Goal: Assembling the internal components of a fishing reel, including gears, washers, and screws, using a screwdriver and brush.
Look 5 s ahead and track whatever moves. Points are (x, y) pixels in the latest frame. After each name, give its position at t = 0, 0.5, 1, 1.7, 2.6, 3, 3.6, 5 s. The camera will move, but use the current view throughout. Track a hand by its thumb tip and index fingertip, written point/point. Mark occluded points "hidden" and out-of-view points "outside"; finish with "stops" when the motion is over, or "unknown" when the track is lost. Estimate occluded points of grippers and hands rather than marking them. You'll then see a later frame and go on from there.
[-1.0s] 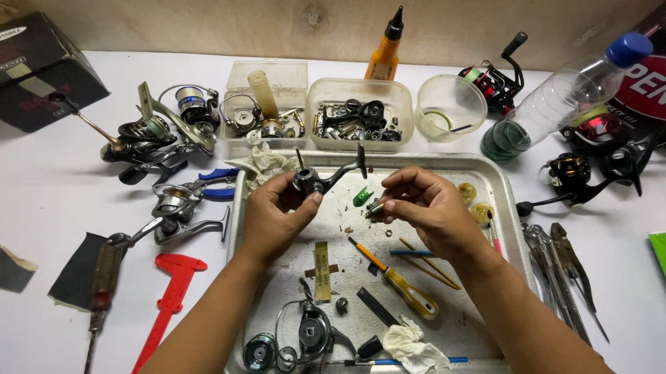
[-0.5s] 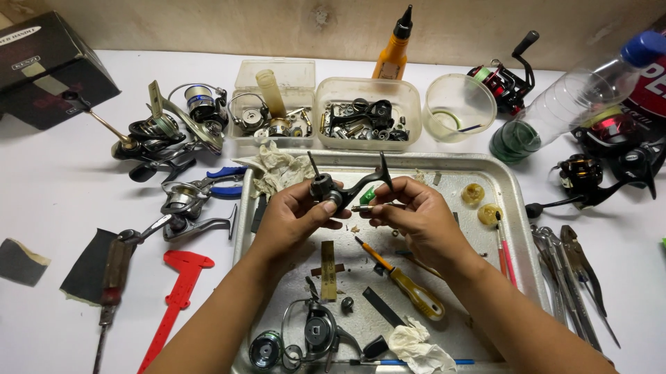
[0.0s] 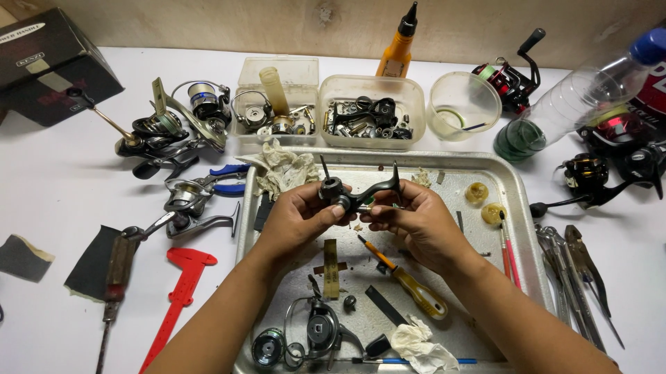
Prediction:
black fishing reel body: (342, 195) (338, 193) (344, 199) (348, 205) (342, 200) (342, 193) (368, 232) (363, 235)
small brass pinion gear: (362, 210) (361, 207) (367, 214) hidden (366, 211) (381, 209) (407, 205) (376, 227)
left hand: (344, 208)/(349, 188) (337, 204)/(345, 187) (342, 214)/(350, 193) (346, 220)/(354, 197) (340, 215)/(349, 192) (338, 213)/(339, 189) (358, 249)/(368, 219) (361, 255)/(372, 225)
right hand: (370, 211)/(374, 198) (383, 198)/(381, 192) (359, 231)/(357, 216) (366, 215)/(368, 217) (371, 212)/(368, 206) (401, 195)/(403, 193) (415, 201)/(412, 198) (380, 229)/(377, 227)

